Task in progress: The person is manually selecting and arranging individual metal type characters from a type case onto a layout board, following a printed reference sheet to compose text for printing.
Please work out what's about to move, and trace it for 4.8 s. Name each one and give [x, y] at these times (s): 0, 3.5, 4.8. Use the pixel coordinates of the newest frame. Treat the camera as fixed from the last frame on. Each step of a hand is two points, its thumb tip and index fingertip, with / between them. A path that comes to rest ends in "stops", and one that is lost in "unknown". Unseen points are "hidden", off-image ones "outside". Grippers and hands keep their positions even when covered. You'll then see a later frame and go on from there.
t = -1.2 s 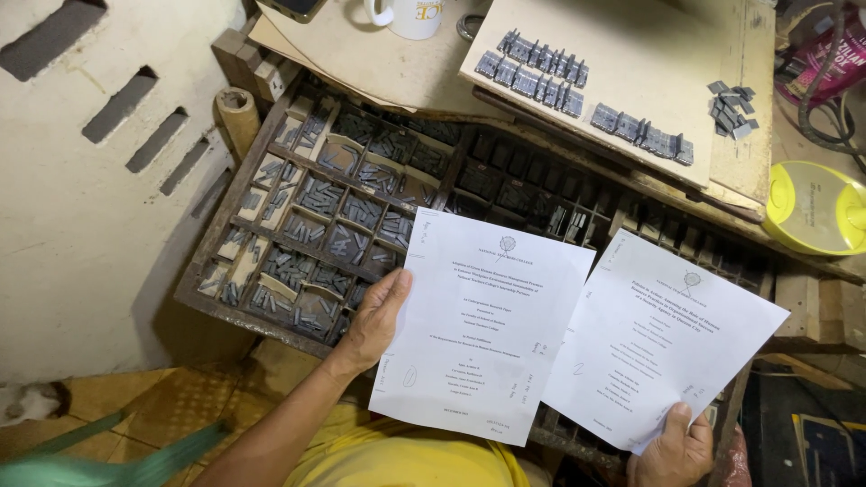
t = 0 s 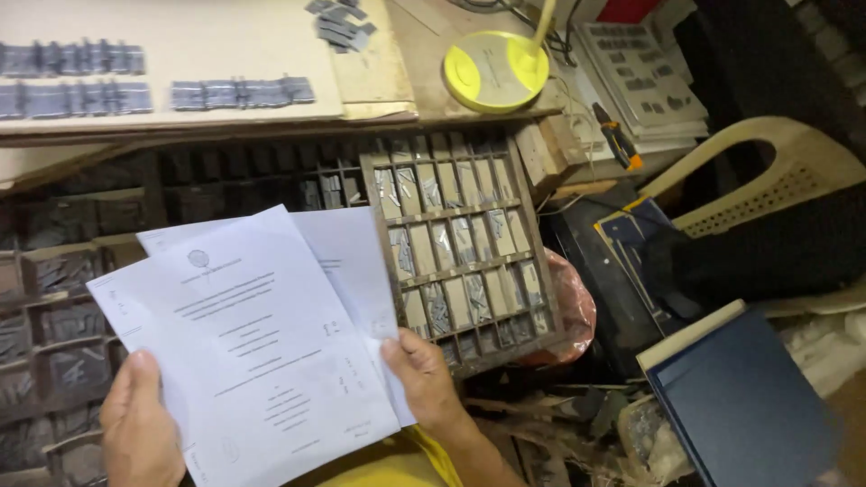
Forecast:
printed reference sheet: [246, 349] [217, 211] [217, 211]
dark wooden type case with cardboard dividers: [271, 257] [228, 229] [203, 236]
maroon and gold striped board: hidden [464, 277] [484, 251]
right hand: [385, 343]/[365, 344] [474, 207]/[470, 217] [549, 275]/[540, 257]

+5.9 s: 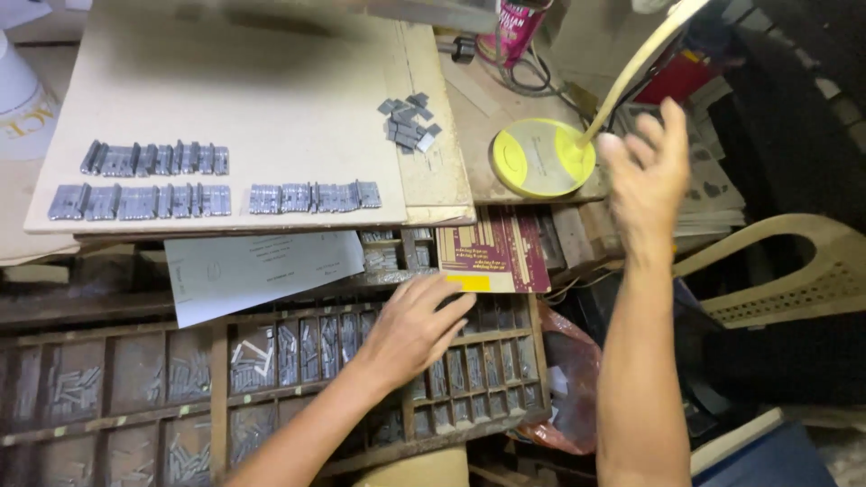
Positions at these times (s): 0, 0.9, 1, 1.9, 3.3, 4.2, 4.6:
maroon and gold striped board: [492, 250] [538, 234] [529, 232] [488, 262] stops
yellow gooseneck desk lamp: [545, 157] [547, 268] [531, 257] [505, 237] stops
left hand: [458, 323]/[469, 303] [488, 287]/[477, 271] [482, 282]/[473, 271] [496, 277]/[472, 228] [498, 271]/[479, 220] [494, 272]/[480, 231] [491, 272]/[478, 236]
right hand: [607, 141]/[663, 109] [599, 244]/[599, 245] [580, 238]/[582, 237] [556, 225]/[555, 226] [515, 367]/[506, 374] [501, 370]/[494, 366] [500, 375]/[493, 374]

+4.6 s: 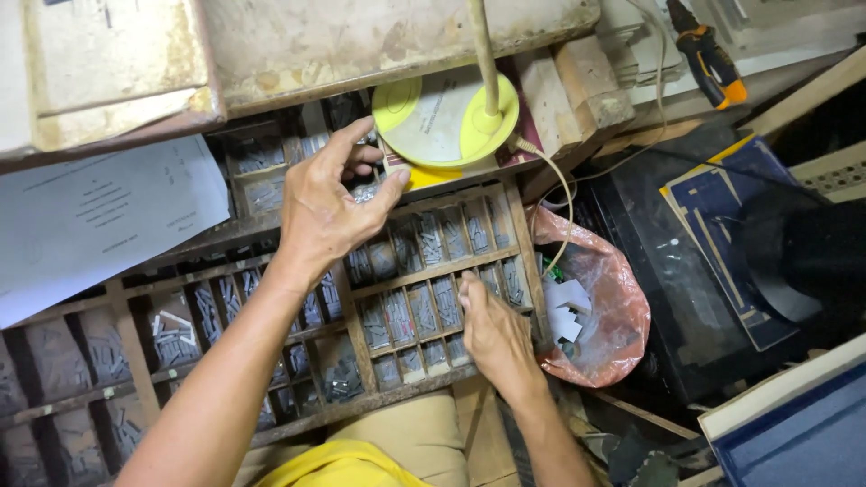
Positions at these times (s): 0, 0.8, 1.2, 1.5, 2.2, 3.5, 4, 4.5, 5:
printed reference sheet: [103, 216] [103, 216] [103, 216] [103, 216] [103, 216] [103, 216] [103, 216] [103, 216] [128, 207]
yellow gooseneck desk lamp: [447, 116] [447, 116] [447, 116] [447, 116] [447, 120] [447, 115] [491, 119] [468, 110] [468, 110]
left hand: [403, 180]/[372, 127] [404, 178]/[374, 128] [402, 178]/[374, 131] [402, 177]/[374, 130] [405, 206]/[388, 147] [491, 174]/[471, 91] [478, 200]/[461, 100] outside outside
right hand: [471, 307]/[464, 306] [491, 290]/[484, 282] [494, 292]/[486, 282] [471, 297]/[467, 291] [492, 109]/[560, 32] unknown

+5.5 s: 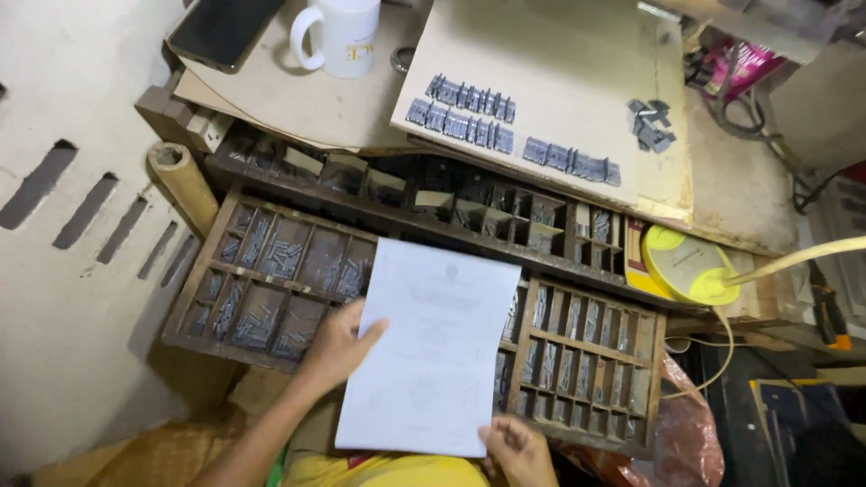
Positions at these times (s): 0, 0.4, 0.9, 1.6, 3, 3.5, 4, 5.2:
dark wooden type case with cardboard dividers: [453, 212] [453, 212] [453, 212] [458, 200] stops
left hand: [384, 318]/[387, 306] [386, 306]/[380, 289] [281, 188]/[284, 192] [258, 149]/[250, 176] [304, 379]/[292, 381] [300, 367]/[292, 389] [299, 361]/[292, 389] [303, 368]/[291, 384]
right hand: [486, 424]/[482, 434] [487, 416]/[483, 417] [631, 335]/[605, 331] [668, 278]/[645, 263] [532, 456]/[541, 436] [572, 330]/[567, 320] [559, 280]/[554, 272] [547, 292]/[551, 266]

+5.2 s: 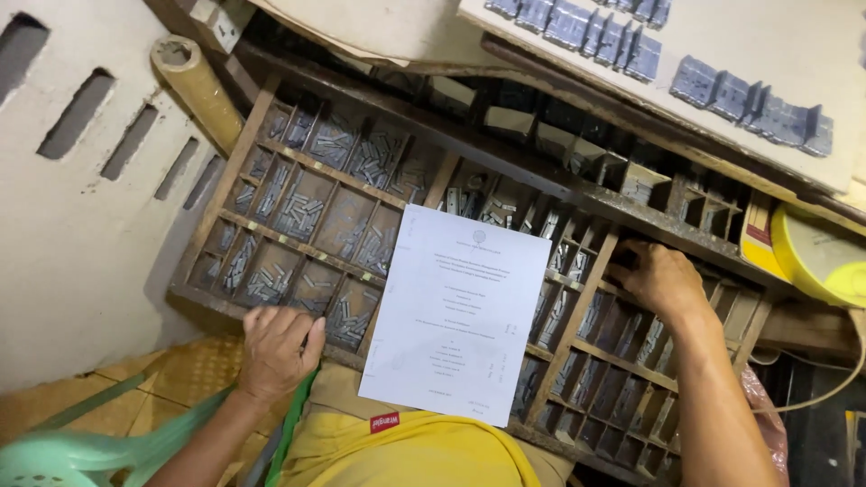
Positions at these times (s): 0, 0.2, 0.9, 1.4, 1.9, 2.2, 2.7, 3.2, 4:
right hand: [614, 275]/[624, 243] [620, 264]/[621, 246] [614, 269]/[622, 266] [614, 271]/[620, 265] [610, 269]/[624, 245] [607, 274]/[617, 254] [607, 276]/[615, 264] [628, 263]/[629, 271] [626, 262]/[627, 263]

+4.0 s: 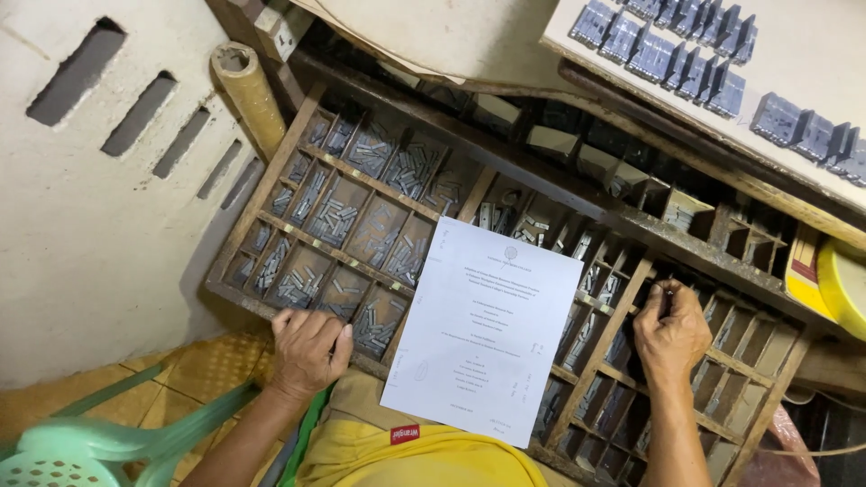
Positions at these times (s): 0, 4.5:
left hand: [346, 325]/[335, 339] [353, 335]/[341, 371]
right hand: [664, 288]/[664, 289] outside

